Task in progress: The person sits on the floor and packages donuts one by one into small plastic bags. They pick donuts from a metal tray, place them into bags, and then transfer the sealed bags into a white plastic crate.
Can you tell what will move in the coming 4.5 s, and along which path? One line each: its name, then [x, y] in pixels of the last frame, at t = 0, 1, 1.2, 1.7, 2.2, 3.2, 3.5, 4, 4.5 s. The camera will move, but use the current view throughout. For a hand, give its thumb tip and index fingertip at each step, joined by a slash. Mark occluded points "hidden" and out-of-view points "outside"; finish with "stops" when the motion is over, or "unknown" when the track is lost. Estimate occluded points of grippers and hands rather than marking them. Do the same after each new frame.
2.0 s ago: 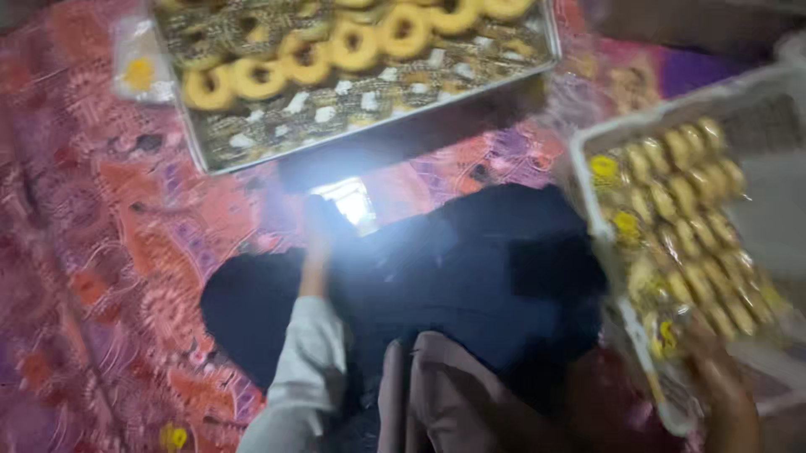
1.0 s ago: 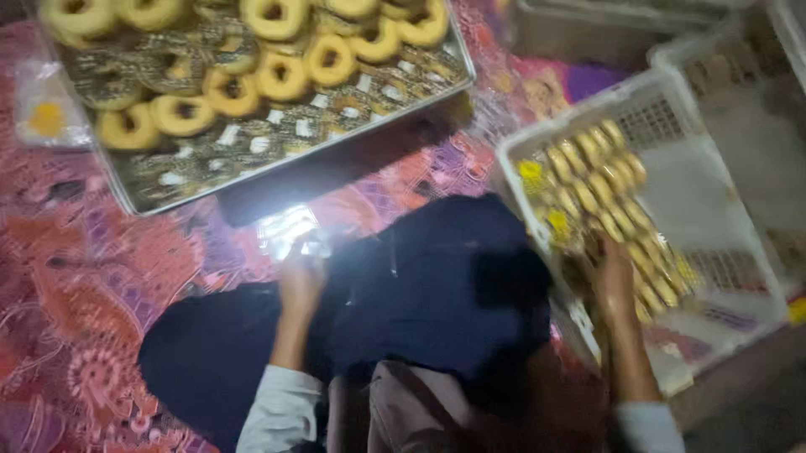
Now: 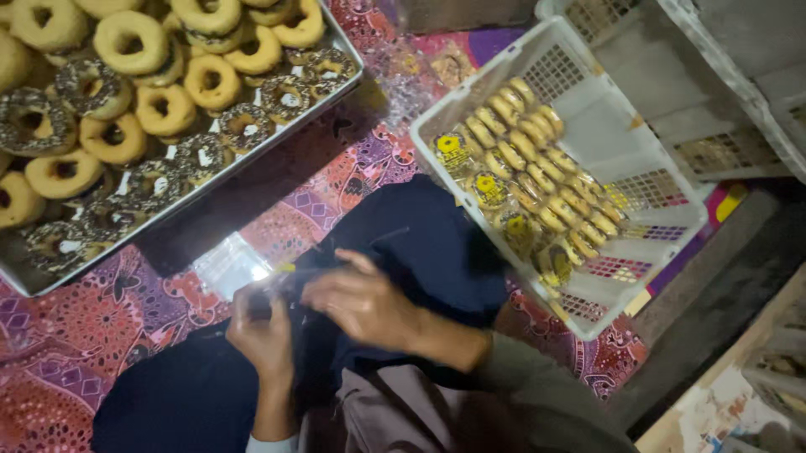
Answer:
bagged donuts: [554, 262] [539, 252] [538, 254] [488, 238] hidden hidden hidden hidden hidden
clear bag with yellow logo: [285, 279] [383, 277] [350, 276] [242, 304] outside outside outside outside outside
chocolate sprinkle donut: [92, 88] [92, 88] [92, 88] [92, 88] [92, 88] [88, 342] [75, 367] outside outside
left hand: [283, 288]/[278, 281] [320, 238]/[323, 231] [289, 238]/[314, 233] [251, 264]/[282, 251] [118, 329]/[131, 308] [74, 339]/[73, 296] [169, 373]/[76, 384] outside outside
right hand: [319, 289]/[305, 273] [523, 256]/[534, 238] [549, 260]/[547, 245] [469, 241]/[473, 222] [121, 200]/[118, 155] [120, 345]/[74, 310] [140, 350]/[110, 309] outside [146, 415]/[120, 402]

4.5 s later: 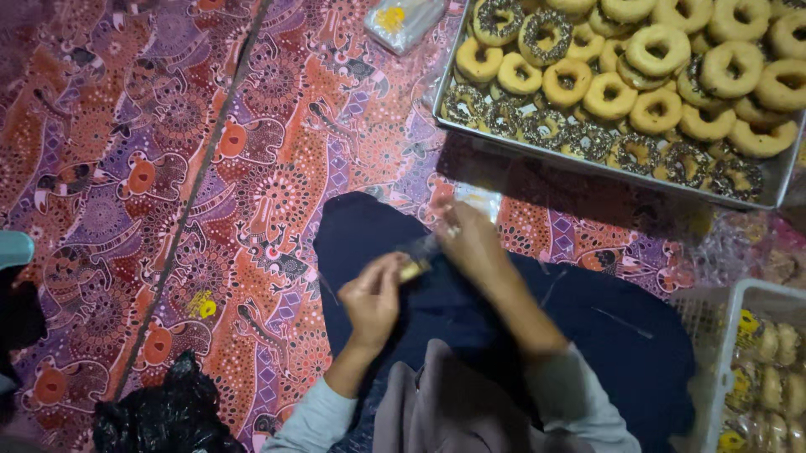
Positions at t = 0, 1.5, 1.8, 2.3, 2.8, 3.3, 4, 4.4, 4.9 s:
clear bag with yellow logo: [416, 262] [397, 265] [503, 226] [548, 240] stops
chocolate sprinkle donut: [413, 266] [400, 262] [503, 226] [548, 240] stops
clear bag with yellow logo: hidden hidden hidden [491, 194] [504, 201] [486, 148] [482, 144] [513, 167] [477, 209]
chocolate sprinkle donut: [545, 37] [545, 37] [545, 37] [545, 37] [545, 37] [545, 37] [504, 181] [514, 187] [478, 217]
left hand: [387, 264]/[392, 255] [370, 268]/[373, 267] [483, 220]/[482, 210] [499, 217]/[502, 212] [513, 194]/[516, 184] [449, 121]/[447, 118] [446, 128]/[467, 115] [466, 146]/[482, 117] [486, 257]/[494, 238]
right hand: [443, 234]/[441, 212] [419, 267]/[420, 268] [514, 219]/[520, 208] [514, 203]/[521, 194] [520, 208]/[519, 189] [549, 82]/[591, 58] [512, 205]/[538, 173] [522, 203]/[550, 167] [493, 248]/[493, 204]

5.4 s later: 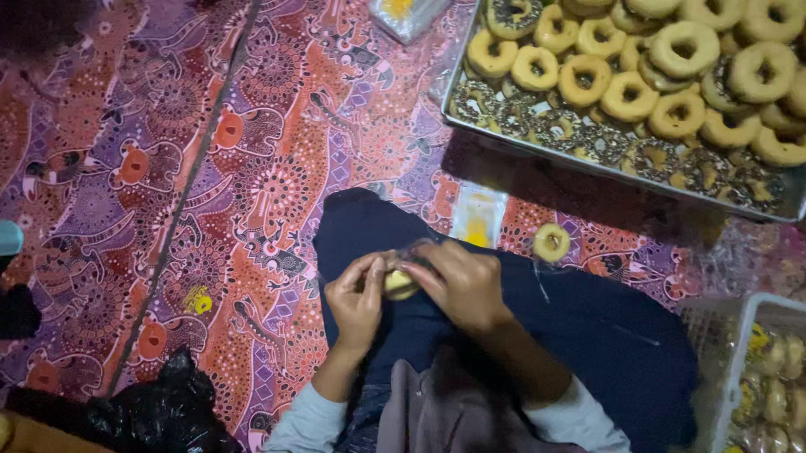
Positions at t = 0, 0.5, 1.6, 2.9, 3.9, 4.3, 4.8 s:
clear bag with yellow logo: [550, 243] [550, 243] [550, 243] [550, 243] [561, 237] outside outside
chocolate sprinkle donut: [550, 243] [550, 243] [550, 243] [550, 243] [561, 237] outside outside
clear bag with yellow logo: [402, 274] [399, 272] [384, 169] [404, 266] [587, 230] outside outside
chocolate sprinkle donut: [401, 281] [399, 276] [384, 169] [404, 266] [587, 230] outside outside
left hand: [380, 260]/[386, 254] [397, 262]/[399, 250] [354, 183]/[340, 170] [383, 263]/[382, 277] [578, 250]/[576, 218] [625, 327]/[652, 301] [500, 220]/[499, 220]
right hand: [406, 267]/[416, 254] [405, 252]/[393, 228] [423, 206]/[423, 199] [419, 261]/[424, 262] [614, 272]/[594, 243] outside outside

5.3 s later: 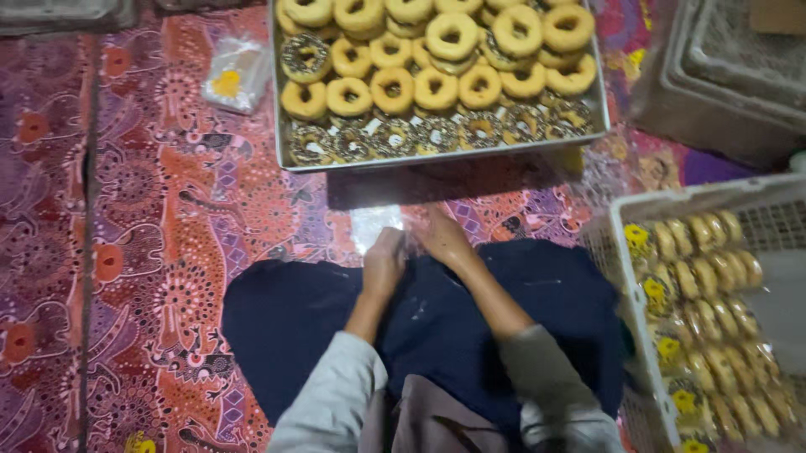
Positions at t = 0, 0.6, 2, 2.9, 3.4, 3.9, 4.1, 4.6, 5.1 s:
clear bag with yellow logo: [378, 229] [396, 208] [327, 193] [300, 348] [284, 335] [319, 343] [269, 306] [402, 240] [450, 228]
chocolate sprinkle donut: [305, 58] [305, 58] [330, 199] [297, 357] [283, 344] [321, 350] [267, 307] [402, 240] [450, 228]
left hand: [399, 245]/[401, 238] [390, 239]/[390, 235] [308, 197]/[325, 176] [260, 342]/[263, 330] [238, 350]/[236, 334] [262, 346]/[271, 341] [225, 348]/[238, 351] [358, 249]/[348, 245] [377, 238]/[373, 231]
right hand: [413, 226]/[420, 211] [393, 242]/[385, 214] [312, 212]/[310, 177] [262, 358]/[250, 348] [311, 330]/[301, 307] [298, 314]/[290, 319] [293, 303]/[297, 302] [401, 223]/[404, 215] [381, 225]/[385, 216]

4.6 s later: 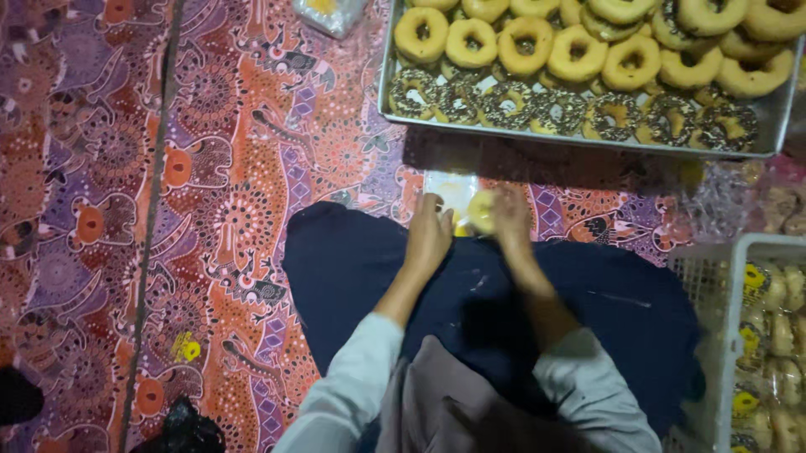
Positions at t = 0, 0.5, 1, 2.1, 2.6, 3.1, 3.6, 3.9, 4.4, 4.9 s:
clear bag with yellow logo: [481, 211] [535, 212] stops
chocolate sprinkle donut: [481, 211] [535, 212] stops
clear bag with yellow logo: hidden [460, 205] [456, 173] [384, 166] [426, 174] [373, 254] [359, 289] [352, 285] [379, 271] [370, 288]
chocolate sprinkle donut: [422, 34] [422, 34] [422, 34] [419, 189] [426, 178] [369, 256] [357, 297] [351, 298] [374, 281] [369, 295]
left hand: [448, 213]/[439, 205] [469, 206]/[467, 198] [463, 199]/[463, 192] [335, 160]/[355, 150] [451, 229]/[400, 197] [374, 272]/[376, 265] [347, 282]/[348, 270] [317, 285]/[320, 272] [344, 289]/[348, 278] [334, 275]/[338, 262]
right hand: [495, 196]/[500, 188] [474, 192]/[480, 183] [465, 203]/[464, 171] [408, 215]/[432, 166] [431, 209]/[449, 163] [392, 266]/[385, 244] [351, 288]/[335, 270] [404, 261]/[394, 256] [399, 239]/[396, 225] [378, 273]/[363, 267]

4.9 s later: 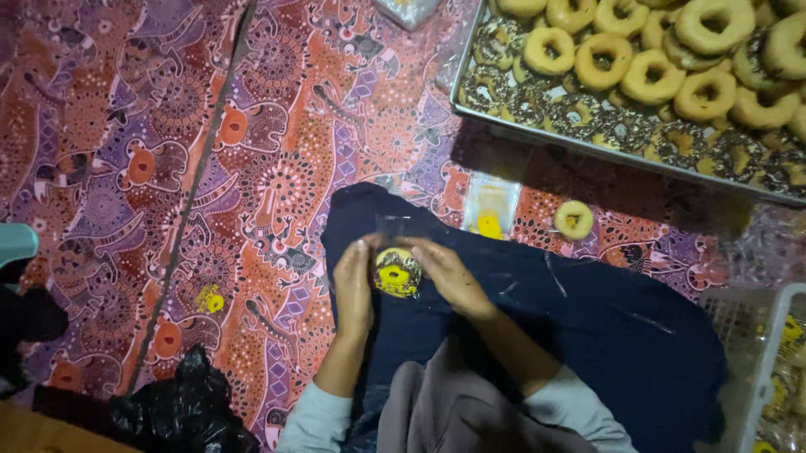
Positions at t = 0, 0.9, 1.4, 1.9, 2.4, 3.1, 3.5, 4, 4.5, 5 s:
clear bag with yellow logo: [573, 220] [573, 220] [560, 202] [765, 314] outside stops
chocolate sprinkle donut: [573, 220] [573, 220] [560, 202] [765, 314] outside stops
clear bag with yellow logo: [398, 266] [519, 216] [552, 202] [762, 310] outside stops
chocolate sprinkle donut: [398, 272] [521, 215] [554, 202] [764, 310] outside stops
clear bag with yellow logo: hidden hidden hidden hidden [495, 187] [546, 192] [462, 158] [424, 156] [454, 175] [449, 175]
chocolate sprinkle donut: [549, 52] [549, 52] [549, 52] [549, 52] [549, 52] [549, 52] [549, 52] [542, 77] [463, 190] [455, 187]
left hand: [369, 246]/[372, 234] [500, 227]/[498, 227] [562, 202]/[551, 180] [570, 217]/[578, 198] [506, 204]/[508, 198] [541, 206]/[549, 191] [438, 138]/[428, 131] [382, 147]/[416, 140] [420, 163]/[441, 139] [451, 192]/[464, 180]
right hand: [412, 250]/[395, 243] [535, 212]/[530, 204] [601, 198]/[597, 189] outside/[780, 297] [751, 276]/[796, 266] [555, 212]/[558, 186] [509, 147]/[505, 134] [522, 92]/[555, 44] [459, 207]/[481, 168] [453, 209]/[466, 172]

